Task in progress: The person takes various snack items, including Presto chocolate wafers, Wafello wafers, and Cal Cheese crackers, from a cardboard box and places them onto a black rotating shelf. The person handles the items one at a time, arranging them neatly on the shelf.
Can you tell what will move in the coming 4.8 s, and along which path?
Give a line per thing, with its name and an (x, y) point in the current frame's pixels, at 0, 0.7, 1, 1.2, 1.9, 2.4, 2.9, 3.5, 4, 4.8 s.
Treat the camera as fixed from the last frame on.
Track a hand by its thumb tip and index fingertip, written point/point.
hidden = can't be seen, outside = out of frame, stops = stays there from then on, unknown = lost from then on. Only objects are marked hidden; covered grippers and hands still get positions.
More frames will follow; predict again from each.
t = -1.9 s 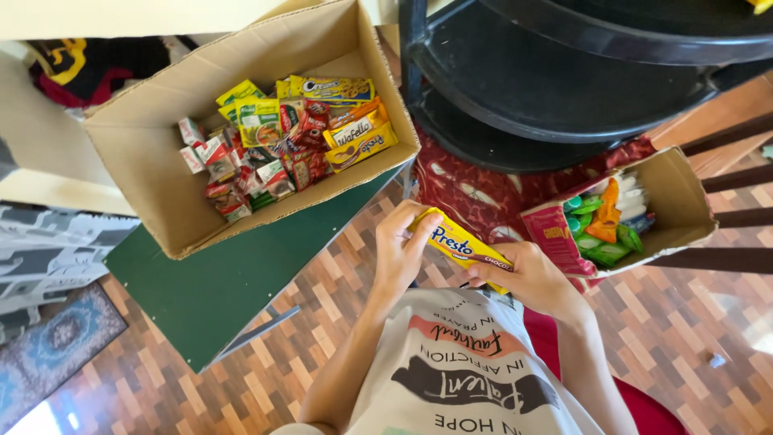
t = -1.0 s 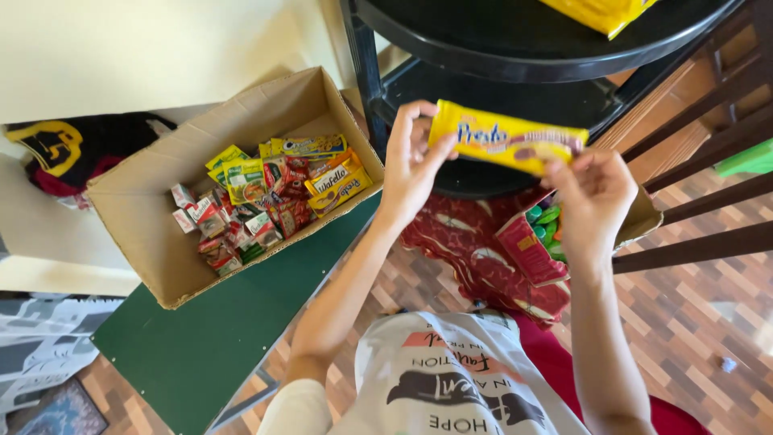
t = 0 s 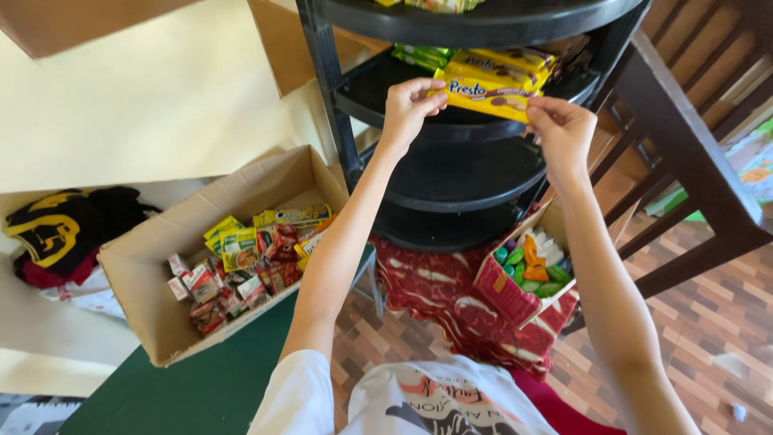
yellow Presto chocolate packet: (486, 95) (483, 71) (486, 68) (485, 71) (488, 77) (490, 79) (489, 81) (496, 72) hidden hidden
yellow Presto chocolate packet: (311, 251) (311, 251) (311, 251) (311, 251) (311, 251) (311, 251) (311, 251) (311, 251) (311, 251) (330, 244)
left hand: (444, 93)/(446, 84) (447, 62)/(439, 54) (449, 62)/(441, 55) (448, 64)/(438, 56) (456, 92)/(478, 58) (457, 86)/(483, 56) (460, 91)/(480, 57) (400, 129)/(403, 124) (305, 183)/(305, 181) (330, 245)/(323, 240)
right hand: (531, 107)/(529, 99) (515, 83)/(522, 73) (508, 86)/(520, 76) (504, 91)/(518, 78) (491, 98)/(506, 59) (494, 94)/(510, 63) (492, 96)/(508, 61) (408, 136)/(410, 128) (315, 184)/(314, 177) (343, 242)/(340, 232)

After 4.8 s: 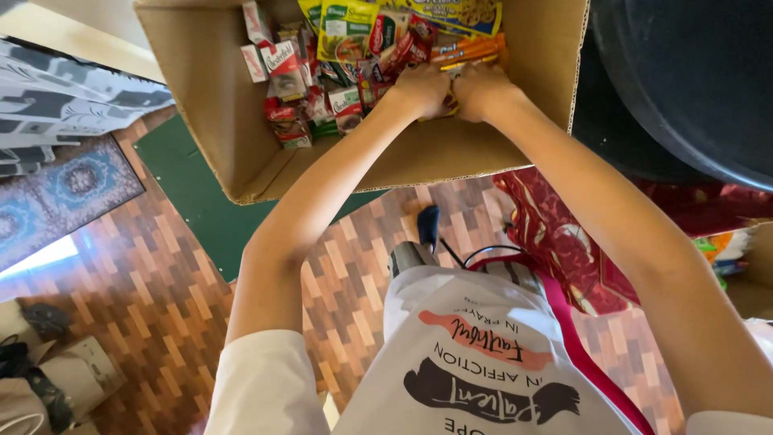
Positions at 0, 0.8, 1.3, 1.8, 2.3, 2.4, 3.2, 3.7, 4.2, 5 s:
yellow Presto chocolate packet: (448, 106) (450, 99) (456, 123) (458, 253) (498, 283) (504, 283) (558, 250) (561, 254) (591, 270) (530, 276)
left hand: (446, 103)/(438, 87) (428, 118)/(435, 97) (440, 135)/(440, 103) (466, 276)/(461, 259) (503, 301)/(498, 288) (502, 293)/(501, 283) (495, 232)/(505, 229) (494, 237)/(505, 233) (531, 279)/(532, 249) (518, 236)/(518, 232)
right hand: (463, 109)/(465, 89) (456, 118)/(462, 98) (452, 143)/(464, 107) (458, 263)/(458, 241) (487, 304)/(490, 282) (500, 305)/(506, 283) (623, 275)/(621, 266) (637, 273)/(631, 271) (599, 260)/(606, 243) (531, 295)/(531, 283)

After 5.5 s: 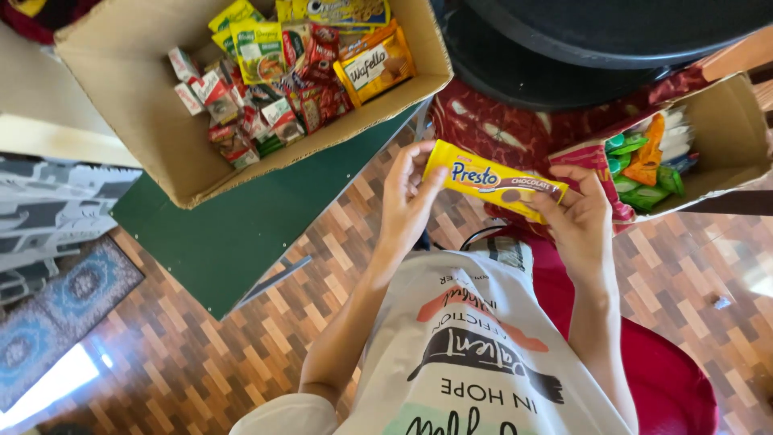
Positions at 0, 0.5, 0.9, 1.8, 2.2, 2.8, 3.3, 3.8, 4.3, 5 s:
yellow Presto chocolate packet: (495, 181) (573, 149) outside outside outside outside outside outside outside outside
left hand: (443, 167)/(438, 146) (508, 122)/(512, 114) outside outside outside outside outside outside outside (343, 47)/(344, 37)
right hand: (538, 200)/(549, 174) (629, 183)/(655, 174) outside outside outside outside outside outside outside (360, 62)/(350, 45)

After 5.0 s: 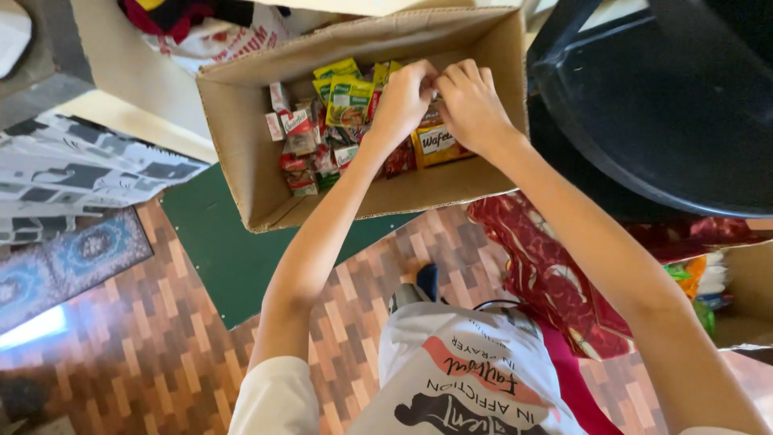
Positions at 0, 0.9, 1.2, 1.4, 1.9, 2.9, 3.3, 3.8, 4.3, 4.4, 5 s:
yellow-orange Wafello wafer pack: (442, 143) (432, 141) (427, 142) (428, 135) (437, 126) (545, 223) (583, 216) (623, 188) (643, 158) (662, 147) (765, 39)
left hand: (431, 86)/(435, 78) (423, 133)/(422, 111) (412, 137)/(413, 132) (410, 130)/(406, 117) (447, 134)/(433, 112) (514, 230)/(500, 178) (529, 200)/(536, 168) (574, 194)/(570, 151) (574, 178)/(589, 140) (581, 168)/(602, 128) (675, 29)/outside
right hand: (443, 105)/(440, 88) (436, 146)/(433, 111) (441, 133)/(439, 127) (447, 124)/(441, 122) (431, 144)/(443, 119) (555, 244)/(617, 207) (609, 247)/(647, 210) (634, 246)/(701, 203) (641, 225)/(688, 204) (652, 217)/(699, 201) (737, 103)/outside

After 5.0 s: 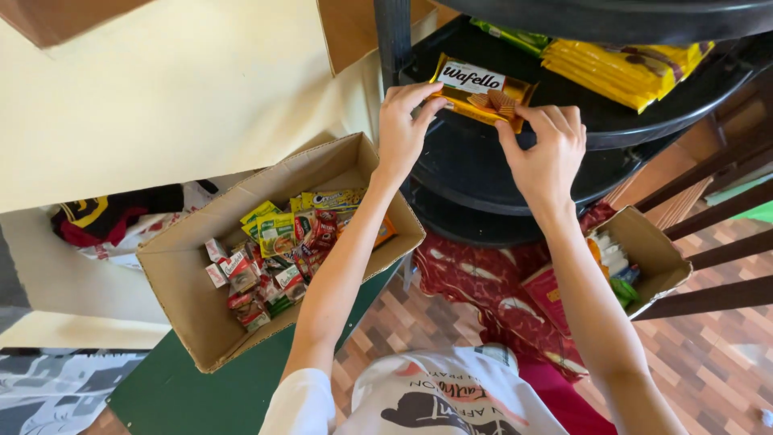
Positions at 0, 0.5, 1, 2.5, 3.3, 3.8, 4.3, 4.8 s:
yellow-orange Wafello wafer pack: (482, 91) (482, 90) (479, 90) (485, 83) (490, 77) (494, 79) (491, 67) (491, 67)
left hand: (444, 101)/(440, 82) (448, 93)/(445, 81) (445, 103)/(444, 83) (449, 107)/(449, 92) (453, 96)/(451, 85) (458, 103)/(460, 85) (405, 160)/(407, 154) (348, 195)/(347, 196)
right hand: (500, 125)/(517, 113) (499, 115)/(517, 108) (491, 132)/(515, 100) (472, 132)/(490, 106) (474, 127)/(494, 98) (474, 130)/(493, 98) (414, 169)/(417, 156) (357, 206)/(358, 196)

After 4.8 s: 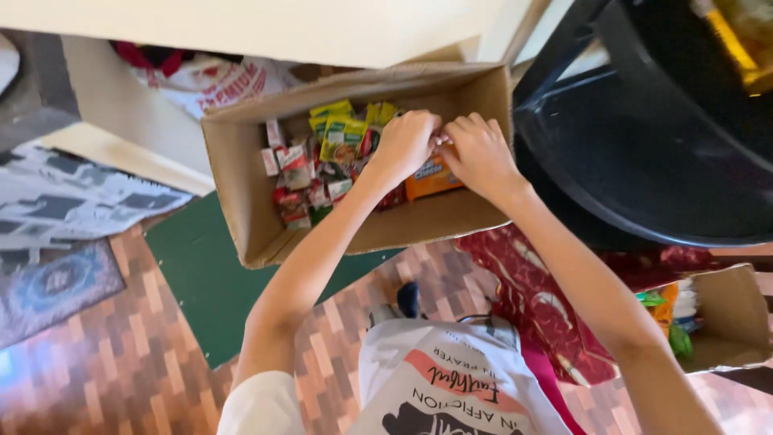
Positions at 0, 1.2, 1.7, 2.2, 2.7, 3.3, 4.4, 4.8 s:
orange Cal Cheese pack: (432, 176) (430, 156) (430, 143) (440, 232) (456, 269) (501, 255) (504, 277) (527, 240)
left hand: (435, 134)/(433, 135) (415, 170)/(419, 162) (418, 140)/(415, 129) (428, 207)/(421, 179) (440, 246)/(432, 233) (491, 266)/(466, 194) (479, 290)/(467, 226) (493, 247)/(488, 210)
right hand: (442, 151)/(449, 141) (446, 180)/(440, 171) (441, 162)/(449, 145) (423, 229)/(432, 192) (478, 267)/(482, 245) (502, 272)/(553, 228) (522, 298)/(552, 274) (543, 281)/(584, 252)

